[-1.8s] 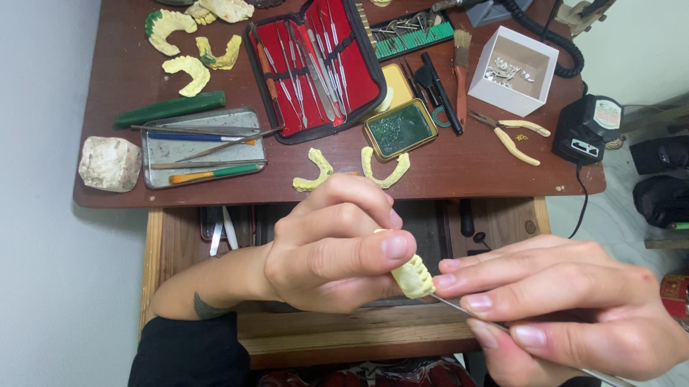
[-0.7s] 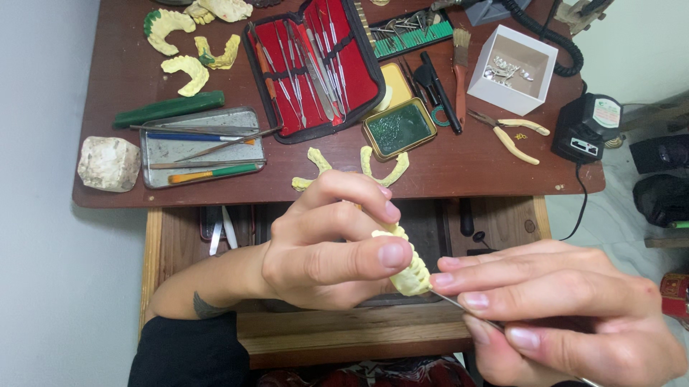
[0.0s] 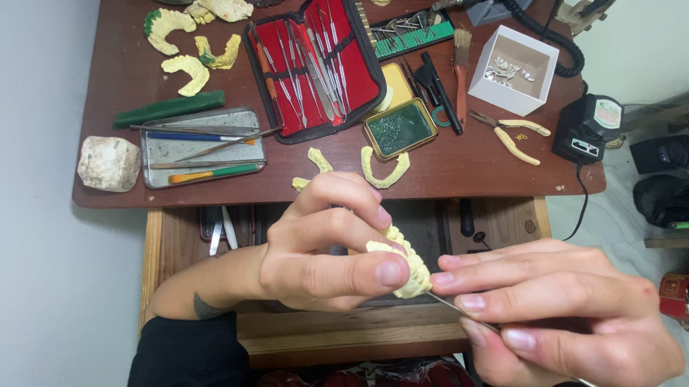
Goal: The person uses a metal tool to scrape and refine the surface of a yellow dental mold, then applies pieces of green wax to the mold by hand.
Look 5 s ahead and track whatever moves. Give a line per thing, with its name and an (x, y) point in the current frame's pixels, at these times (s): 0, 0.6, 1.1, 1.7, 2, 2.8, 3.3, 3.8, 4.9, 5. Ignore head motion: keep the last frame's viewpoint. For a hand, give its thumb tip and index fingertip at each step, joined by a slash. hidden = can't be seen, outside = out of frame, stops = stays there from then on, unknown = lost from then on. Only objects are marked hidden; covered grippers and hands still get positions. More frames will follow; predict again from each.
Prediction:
yellow dental mold with handwriting: (410, 273) (412, 276) (412, 271) (406, 270) (404, 266) (402, 266) (404, 269) (407, 283) (418, 307) (416, 308)
thin metal scraping tool: (496, 330) (498, 332) (503, 326) (497, 330) (493, 328) (491, 328) (529, 340) (528, 345) (506, 326) (505, 325)
left hand: (394, 271)/(399, 270) (396, 270)/(397, 268) (414, 269)/(402, 245) (380, 282)/(386, 277) (380, 281)/(385, 281) (380, 283)/(382, 282) (409, 277)/(382, 251) (408, 285)/(389, 258) (391, 307)/(464, 247) (389, 309)/(467, 247)
right hand: (459, 322)/(506, 338) (471, 340)/(513, 344) (473, 326)/(514, 340) (461, 326)/(492, 330) (458, 330)/(500, 341) (452, 325)/(499, 341) (481, 328)/(533, 334) (485, 342)/(542, 346) (489, 343)/(518, 340) (484, 344)/(519, 338)

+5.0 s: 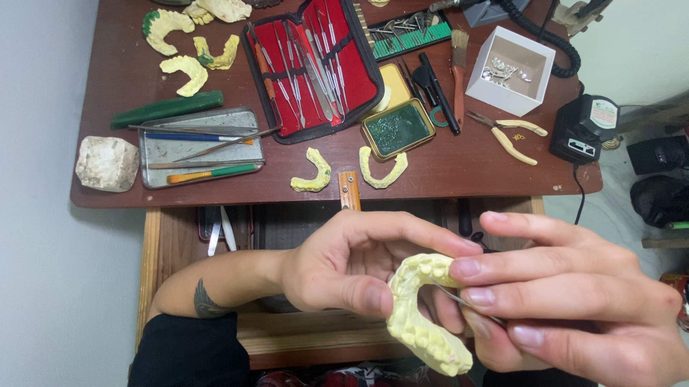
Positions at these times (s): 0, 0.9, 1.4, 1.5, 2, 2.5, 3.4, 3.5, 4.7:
yellow dental mold with handwriting: (412, 307) (404, 298) (412, 289) (410, 287) (405, 282) (404, 281) stops
thin metal scraping tool: (501, 324) (511, 322) (510, 343) (508, 343) (493, 337) (490, 334) (489, 340) (492, 336) (504, 328)
left hand: (385, 308)/(464, 246) (387, 289)/(460, 262) (380, 304)/(442, 270) (379, 300)/(441, 269) (380, 299)/(438, 269) (380, 301)/(436, 267) (382, 301)/(435, 270) (383, 300)/(436, 270) (385, 294)/(436, 263)
right hand: (480, 343)/(515, 336) (488, 331)/(526, 327) (479, 332)/(524, 361) (475, 335)/(524, 358) (464, 331)/(513, 351) (460, 331)/(503, 345) (454, 337)/(499, 360) (456, 324)/(493, 343) (478, 328)/(520, 337)

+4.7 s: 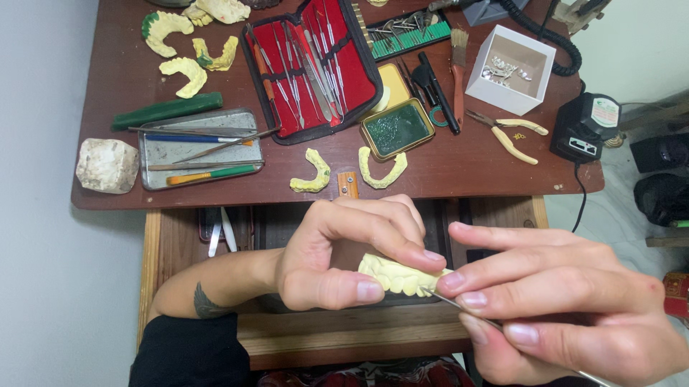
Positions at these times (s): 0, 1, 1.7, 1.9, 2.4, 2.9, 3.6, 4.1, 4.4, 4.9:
yellow dental mold with handwriting: (399, 276) (421, 272) (413, 277) (414, 277) (410, 279) (407, 282) (419, 283) (431, 271) (454, 357) (293, 175)
thin metal scraping tool: (502, 328) (499, 331) (505, 306) (504, 308) (497, 312) (498, 309) (536, 322) (564, 327) (646, 186) (504, 33)
left hand: (381, 294)/(433, 263) (396, 307)/(423, 245) (396, 316)/(417, 244) (397, 319)/(416, 244) (394, 320)/(412, 245) (395, 311)/(414, 244) (390, 258)/(440, 240) (399, 338)/(421, 216) outside/(445, 346) (315, 250)/(268, 93)
right hand: (476, 327)/(517, 336) (479, 336)/(517, 348) (480, 312)/(517, 317) (474, 312)/(514, 318) (463, 309)/(498, 325) (470, 316)/(502, 317) (502, 302)/(509, 298) (526, 306)/(539, 303) outside/(638, 202) (465, 50)/(464, 58)

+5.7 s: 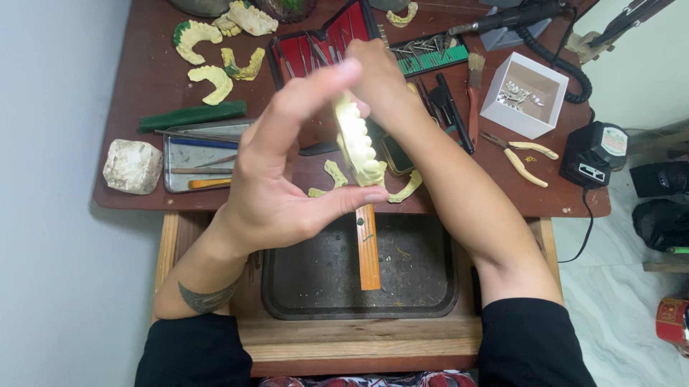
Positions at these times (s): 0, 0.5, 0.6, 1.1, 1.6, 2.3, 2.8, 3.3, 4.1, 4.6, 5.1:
yellow dental mold with handwriting: (356, 142) (364, 127) (368, 127) (391, 142) (407, 169) (384, 158) (392, 185) (394, 200) (394, 199) (392, 202) (403, 197)
black dusting brush: (441, 104) (441, 104) (441, 104) (441, 104) (442, 102) (426, 225) (444, 214) (454, 232) (441, 224) (444, 207) (413, 251)
left hand: (388, 199)/(343, 74) (363, 156)/(368, 88) (357, 153)/(373, 87) (369, 162)/(399, 110) (383, 179)/(415, 135) (370, 180)/(385, 124) (375, 196)/(402, 153) (381, 214)/(411, 166) (381, 198)/(418, 178) (384, 191)/(417, 176) (382, 220)/(409, 178)
right hand: (357, 71)/(356, 84) (441, 61)/(456, 68) (470, 75)/(510, 98) (459, 140)/(479, 140) (441, 110)/(450, 102) (424, 234)/(421, 215) (437, 226)/(438, 205) (443, 246)/(443, 227) (435, 227)/(443, 213) (437, 225)/(447, 211) (424, 273)/(422, 255)

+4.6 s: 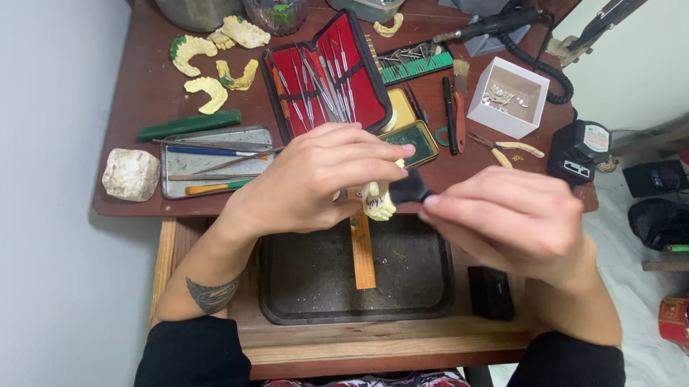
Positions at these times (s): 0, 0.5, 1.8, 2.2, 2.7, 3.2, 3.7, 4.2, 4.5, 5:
yellow dental mold with handwriting: (379, 199) (390, 194) (379, 209) (393, 233) (404, 356) (407, 334) (408, 332) (408, 318) (357, 194) (388, 192)
black dusting brush: (415, 190) (392, 235) (436, 103) (448, 112) (441, 117) stops
small green wax piece: (228, 81) (228, 81) (228, 81) (228, 81) (228, 81) hidden hidden hidden (230, 31) (436, 230)
left hand: (371, 189)/(401, 172) (371, 217)/(394, 175) (364, 224)/(405, 180) (376, 252)/(411, 211) (374, 378)/(438, 337) (376, 353)/(436, 312) (375, 345)/(441, 307) (373, 334)/(438, 291) (351, 207)/(374, 165) (378, 186)/(376, 174)
right hand: (419, 217)/(428, 202) (408, 262)/(406, 246) (445, 117)/(455, 115) (431, 106)/(441, 108) (245, 82)/(226, 70) (234, 92)/(226, 84) (234, 86)/(224, 83) (234, 84)/(228, 80) (221, 38)/(234, 21) (421, 251)/(447, 222)

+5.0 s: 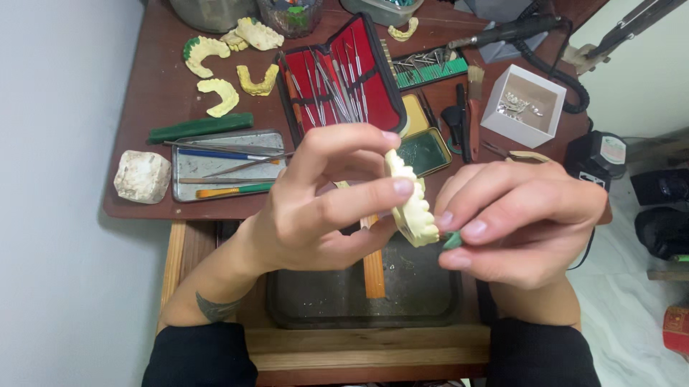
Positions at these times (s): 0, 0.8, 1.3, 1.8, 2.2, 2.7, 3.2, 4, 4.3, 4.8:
yellow dental mold with handwriting: (410, 204) (433, 241) (428, 257) (437, 260) (428, 278) (434, 286) (435, 313) (444, 309) (451, 305) (453, 305)
small green wax piece: (452, 241) (464, 256) (462, 256) (481, 266) (523, 274) (513, 300) (495, 305) (486, 313) stops
left hand: (397, 197)/(402, 187) (413, 241)/(432, 243) (429, 283)/(443, 304) (407, 250)/(441, 276) (394, 285)/(422, 288) (409, 292)/(423, 292) (433, 334)/(462, 355) (439, 339)/(468, 352) (447, 333)/(469, 333) (444, 329)/(463, 328)
right hand: (441, 263)/(470, 236) (469, 269)/(484, 252) (465, 274)/(478, 239) (471, 284)/(468, 245) (552, 286)/(504, 260) (550, 317)/(512, 282) (518, 334)/(514, 288) (516, 315)/(510, 314) (504, 306)/(512, 312) (498, 309)/(512, 315)

